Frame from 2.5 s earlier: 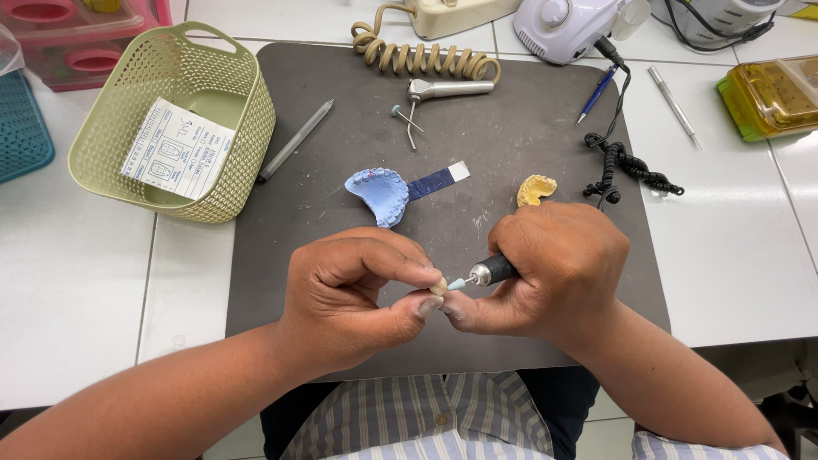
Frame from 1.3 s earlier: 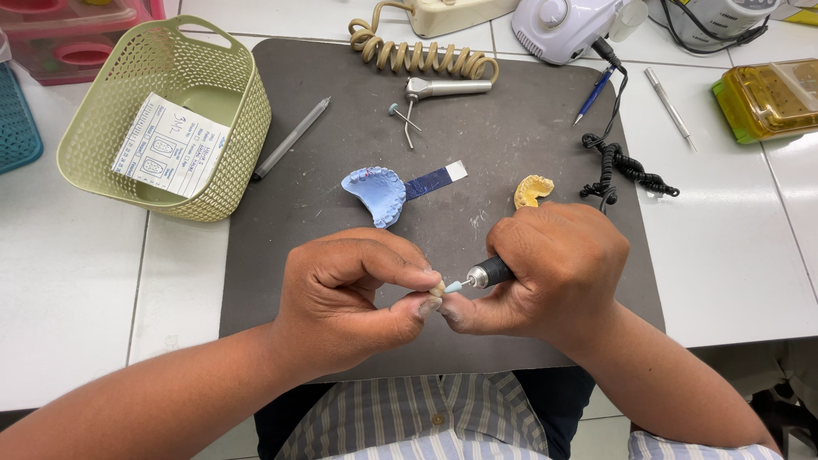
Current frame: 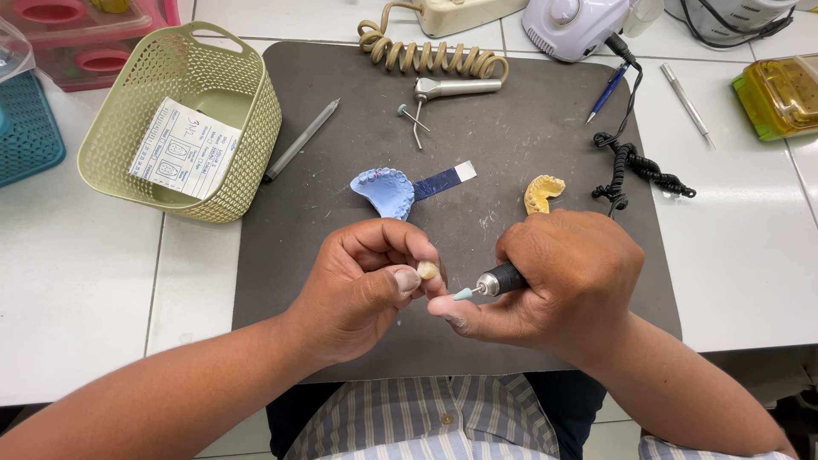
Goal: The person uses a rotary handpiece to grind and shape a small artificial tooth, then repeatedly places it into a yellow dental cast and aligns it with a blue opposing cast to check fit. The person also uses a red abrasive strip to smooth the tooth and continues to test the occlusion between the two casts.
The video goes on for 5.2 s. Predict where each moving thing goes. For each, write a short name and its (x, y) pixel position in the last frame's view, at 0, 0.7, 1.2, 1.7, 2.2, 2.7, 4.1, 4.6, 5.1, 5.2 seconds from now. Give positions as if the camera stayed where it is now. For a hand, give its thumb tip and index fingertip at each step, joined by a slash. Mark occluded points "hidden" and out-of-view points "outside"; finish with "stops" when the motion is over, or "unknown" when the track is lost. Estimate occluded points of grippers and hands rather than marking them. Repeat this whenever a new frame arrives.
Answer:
black rotary handpiece: (506, 277) (499, 272) (497, 272) (498, 270) (506, 269) (498, 270) (521, 299) (530, 288) (516, 263) (513, 264)
small artificial tooth: (427, 270) (438, 286) (438, 288) (439, 286) (433, 278) (437, 286) (443, 273) (448, 267) (450, 278) (448, 281)
left hand: (414, 277)/(424, 260) (423, 298)/(434, 285) (428, 297)/(434, 287) (428, 297)/(437, 285) (421, 286)/(426, 273) (425, 297)/(430, 284) (426, 283)/(429, 272) (438, 284)/(446, 242) (437, 298)/(446, 271) (438, 301)/(445, 275)
right hand: (430, 310)/(523, 280) (429, 304)/(531, 279) (429, 296)/(526, 281) (432, 290)/(529, 278) (433, 299)/(534, 278) (428, 294)/(532, 278) (447, 282)/(453, 254) (459, 274)/(466, 252) (446, 292)/(528, 258) (445, 294)/(532, 263)

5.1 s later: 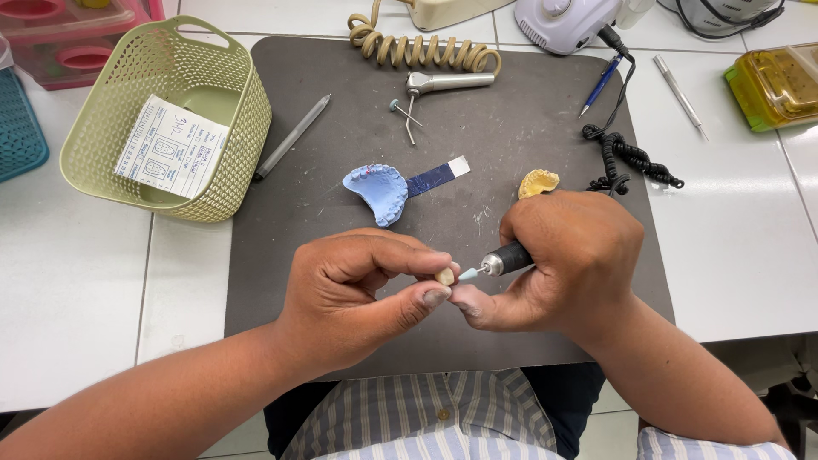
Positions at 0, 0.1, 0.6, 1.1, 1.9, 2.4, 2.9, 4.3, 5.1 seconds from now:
black rotary handpiece: (511, 258) (509, 259) (502, 265) (500, 266) (504, 265) (501, 266) (496, 271) (495, 266) (534, 183)
small artificial tooth: (445, 275) (443, 277) (443, 287) (443, 289) (441, 277) (442, 282) (442, 286) (434, 279) (425, 244)
left hand: (432, 295)/(441, 268) (433, 298)/(440, 272) (433, 308)/(441, 285) (433, 308)/(441, 286) (425, 295)/(435, 275) (429, 299)/(437, 280) (429, 306)/(437, 284) (428, 304)/(427, 281) (412, 256)/(422, 236)
right hand: (441, 289)/(524, 253) (441, 291)/(528, 258) (441, 306)/(526, 266) (441, 308)/(526, 267) (434, 296)/(532, 265) (433, 298)/(527, 269) (432, 308)/(526, 272) (429, 298)/(532, 273) (527, 196)/(528, 181)

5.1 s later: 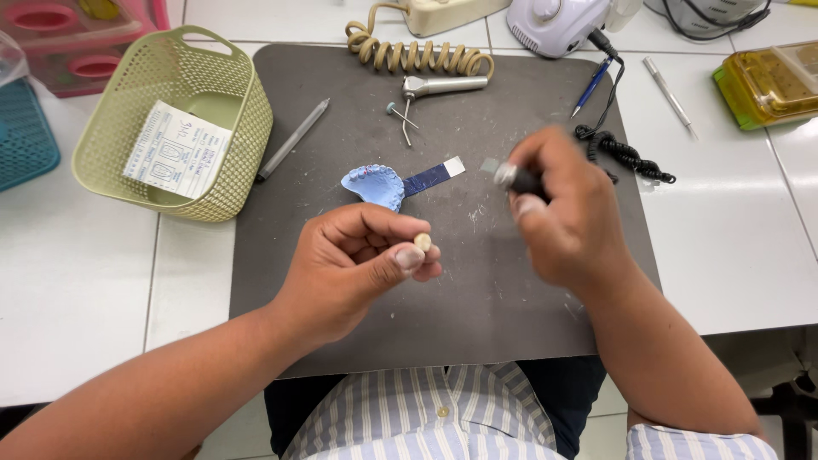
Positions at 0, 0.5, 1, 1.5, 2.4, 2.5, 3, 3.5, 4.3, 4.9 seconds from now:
black rotary handpiece: (527, 181) (557, 129) (672, 86) (624, 120) (642, 143) (644, 149) (616, 162) (588, 177) (562, 182) (567, 138)
small artificial tooth: (422, 241) (414, 215) (422, 235) (398, 224) (382, 241) (382, 234) (457, 189) (448, 216) (445, 224) (456, 228)
left hand: (409, 253)/(419, 234) (404, 222)/(414, 206) (418, 258)/(412, 236) (397, 241)/(388, 224) (370, 249)/(384, 235) (370, 245)/(384, 233) (445, 200)/(456, 186) (441, 223)/(440, 211) (440, 236)/(427, 228) (452, 245)/(451, 214)
right hand: (520, 194)/(521, 179) (572, 127)/(528, 97) (639, 64)/(670, 57) (676, 161)/(629, 131) (636, 171)/(616, 142) (626, 172)/(605, 138) (566, 152)/(568, 117) (540, 203)/(539, 171) (513, 248)/(519, 203) (579, 197)/(605, 162)

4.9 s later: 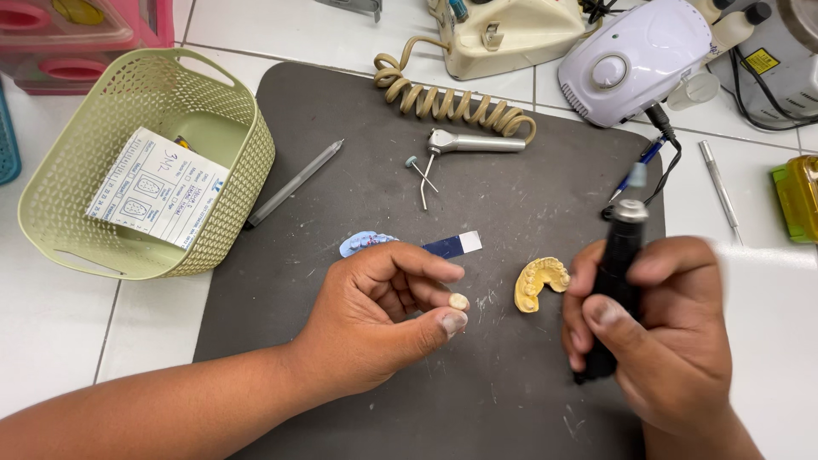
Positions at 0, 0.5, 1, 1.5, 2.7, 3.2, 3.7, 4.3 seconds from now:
black rotary handpiece: (611, 291) (635, 216) (599, 236) (597, 221) (587, 253) stops
small artificial tooth: (458, 302) (467, 317) (460, 324) (460, 326) (578, 169) (498, 234) (558, 232) hidden
blue dental cast: (366, 243) (366, 243) (366, 243) (366, 243) (377, 238) (424, 265) (406, 269) hidden
yellow dental cast: (538, 280) (538, 280) (538, 280) (538, 280) (538, 280) (538, 280) (538, 280) (460, 299)
left hand: (450, 321)/(454, 283) (460, 336)/(460, 311) (461, 340)/(447, 322) (457, 342)/(452, 316) (372, 267)/(383, 199) (444, 287)/(449, 224) (402, 257)/(412, 229) (440, 325)/(462, 251)
right hand: (599, 303)/(636, 268) (601, 207)/(622, 182) (565, 235)/(581, 225) (574, 228)/(591, 203) (583, 176)/(576, 160) (516, 245)/(508, 226) (561, 229)/(566, 215) (477, 258)/(475, 241)

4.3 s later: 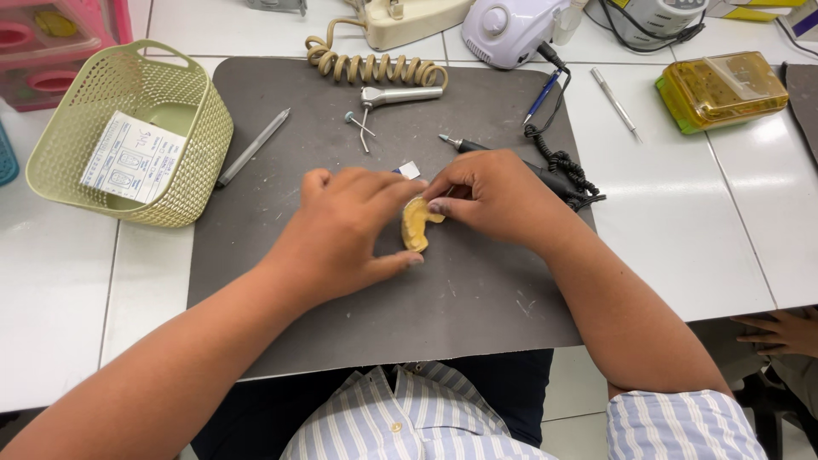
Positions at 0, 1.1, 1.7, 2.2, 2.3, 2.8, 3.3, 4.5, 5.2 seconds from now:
left hand: (412, 263)/(416, 191) (423, 263)/(409, 227) (405, 259)/(405, 233) (399, 261)/(409, 224) (401, 260)/(410, 219) (403, 261)/(414, 221) (401, 250)/(413, 212) (392, 228)/(404, 171) (374, 235)/(381, 169)
right hand: (436, 205)/(431, 192) (450, 210)/(444, 205) (445, 219)/(448, 206) (403, 342)/(412, 361) (388, 287)/(393, 304) (363, 223)/(369, 236) (381, 248)/(384, 254) (348, 227)/(349, 216) (373, 274)/(368, 256)

